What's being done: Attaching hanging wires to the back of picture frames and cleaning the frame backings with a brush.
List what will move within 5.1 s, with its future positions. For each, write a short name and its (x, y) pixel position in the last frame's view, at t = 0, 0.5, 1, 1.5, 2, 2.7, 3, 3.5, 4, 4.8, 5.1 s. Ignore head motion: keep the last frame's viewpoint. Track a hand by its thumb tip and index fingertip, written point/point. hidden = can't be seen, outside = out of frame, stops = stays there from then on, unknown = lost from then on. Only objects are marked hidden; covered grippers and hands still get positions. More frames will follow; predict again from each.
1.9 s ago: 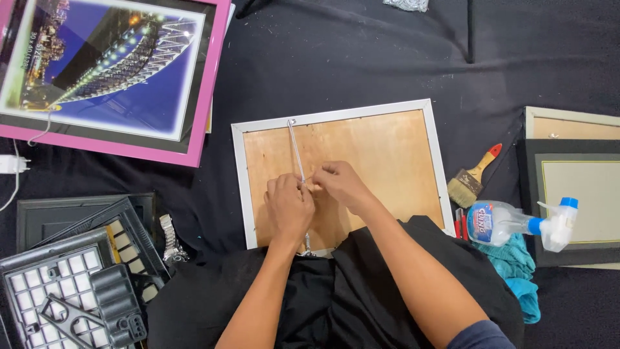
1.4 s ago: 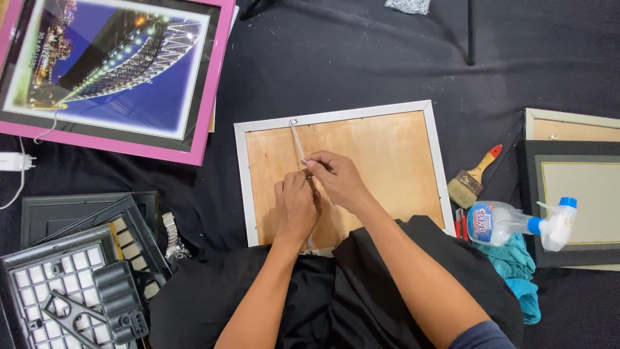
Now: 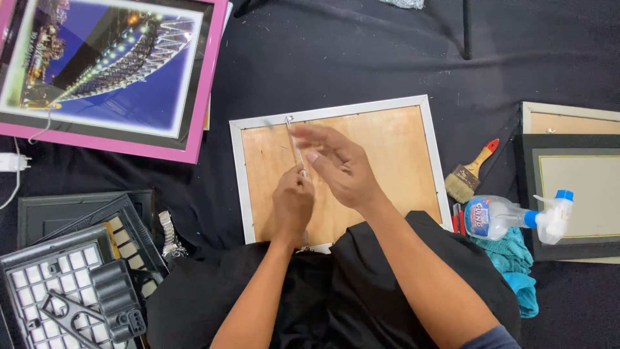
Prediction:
left hand: (302, 181)/(302, 175) (303, 182)/(304, 184) (305, 185)/(306, 188) (306, 189)/(306, 195) (308, 187)/(307, 193) (309, 190)/(308, 186) (309, 186)/(309, 183) (305, 187)/(306, 188) (305, 185)/(308, 190) (306, 187)/(306, 193) (306, 189)/(306, 196)
right hand: (309, 150)/(297, 125) (310, 180)/(304, 172) (307, 178)/(301, 170) (313, 178)/(306, 174) (314, 176)/(315, 181) (307, 158)/(304, 160) (300, 159)/(298, 159) (315, 176)/(310, 168) (310, 176)/(310, 181) (313, 176)/(306, 173) (316, 177)/(306, 177)

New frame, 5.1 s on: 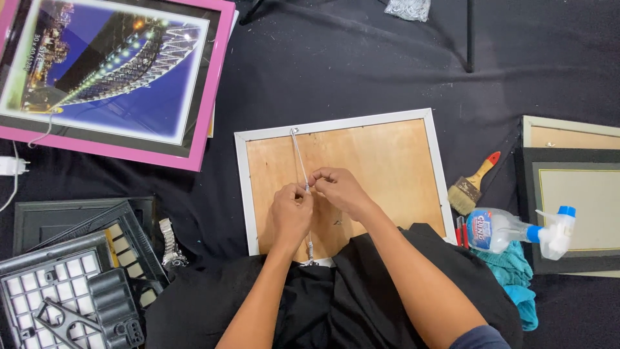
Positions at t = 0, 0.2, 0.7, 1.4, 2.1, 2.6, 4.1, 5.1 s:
right hand: (319, 186)/(309, 186) (320, 188)/(310, 186) (315, 171)/(316, 179) (311, 167)/(304, 157) (309, 193)/(307, 185) (313, 189)/(310, 192) (311, 193)/(307, 183) (313, 166)/(310, 173)

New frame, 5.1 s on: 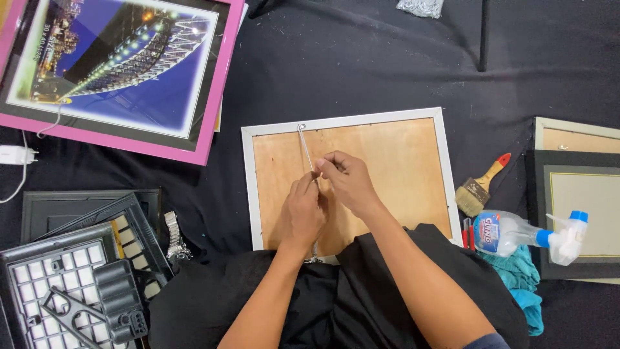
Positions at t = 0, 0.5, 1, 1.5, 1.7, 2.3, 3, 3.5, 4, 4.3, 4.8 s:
right hand: (321, 161)/(317, 168) (323, 165)/(319, 162) (317, 177)/(318, 185) (318, 184)/(317, 185) (320, 185)/(318, 190) (325, 182)/(320, 181) (330, 184)/(319, 184) (324, 164)/(325, 174) (316, 165)/(310, 161) (322, 186)/(314, 176) (322, 173)/(320, 181)

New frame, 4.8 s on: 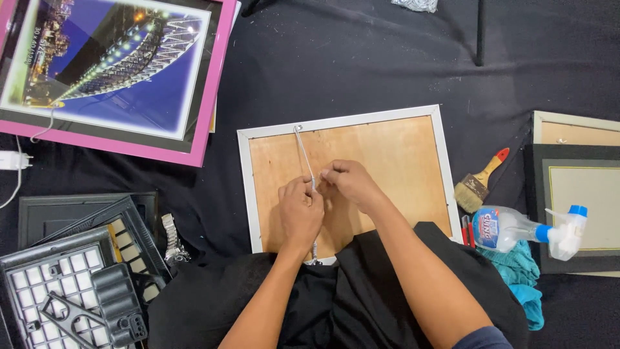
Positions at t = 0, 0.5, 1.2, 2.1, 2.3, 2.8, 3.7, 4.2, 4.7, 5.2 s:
left hand: (315, 195)/(312, 200) (318, 197)/(319, 192) (318, 195)/(319, 200) (315, 199)/(314, 199) (314, 197)/(315, 198) (317, 194)/(314, 200) (317, 193)/(313, 200) (315, 193)/(311, 200) (318, 196)/(320, 189) (319, 193)/(315, 197)
right hand: (320, 173)/(318, 181) (310, 170)/(310, 173) (316, 186)/(308, 176) (319, 165)/(318, 169) (321, 165)/(320, 167) (324, 158)/(320, 161) (323, 160)/(317, 165) (322, 160)/(317, 165) (314, 164)/(313, 164) (318, 177)/(312, 173)

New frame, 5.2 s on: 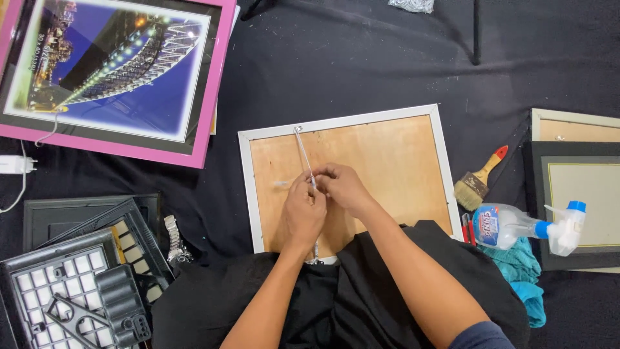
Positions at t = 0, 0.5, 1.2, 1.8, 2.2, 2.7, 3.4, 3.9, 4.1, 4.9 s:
right hand: (318, 178)/(313, 175) (313, 181)/(311, 173) (315, 188)/(310, 187) (318, 164)/(312, 168) (315, 172)/(321, 156) (313, 170)/(312, 167) (317, 171)/(319, 171) (315, 176)/(312, 169) (312, 177)/(314, 168) (319, 176)/(323, 180)

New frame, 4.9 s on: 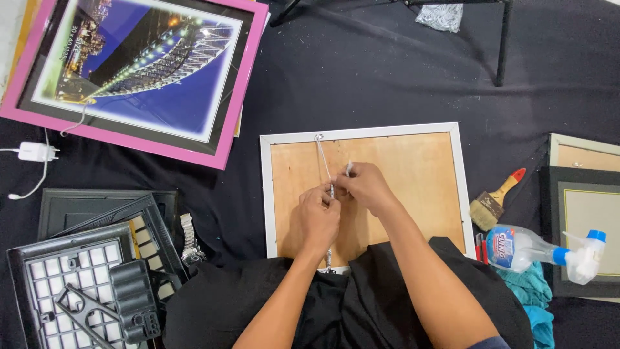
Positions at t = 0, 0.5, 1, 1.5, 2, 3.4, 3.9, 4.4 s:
right hand: (334, 181)/(337, 185) (325, 184)/(322, 178) (321, 179)/(327, 169) (329, 183)/(329, 176) (327, 181)/(323, 170) (340, 171)/(341, 174) (329, 174)/(333, 170) (335, 173)/(336, 170)

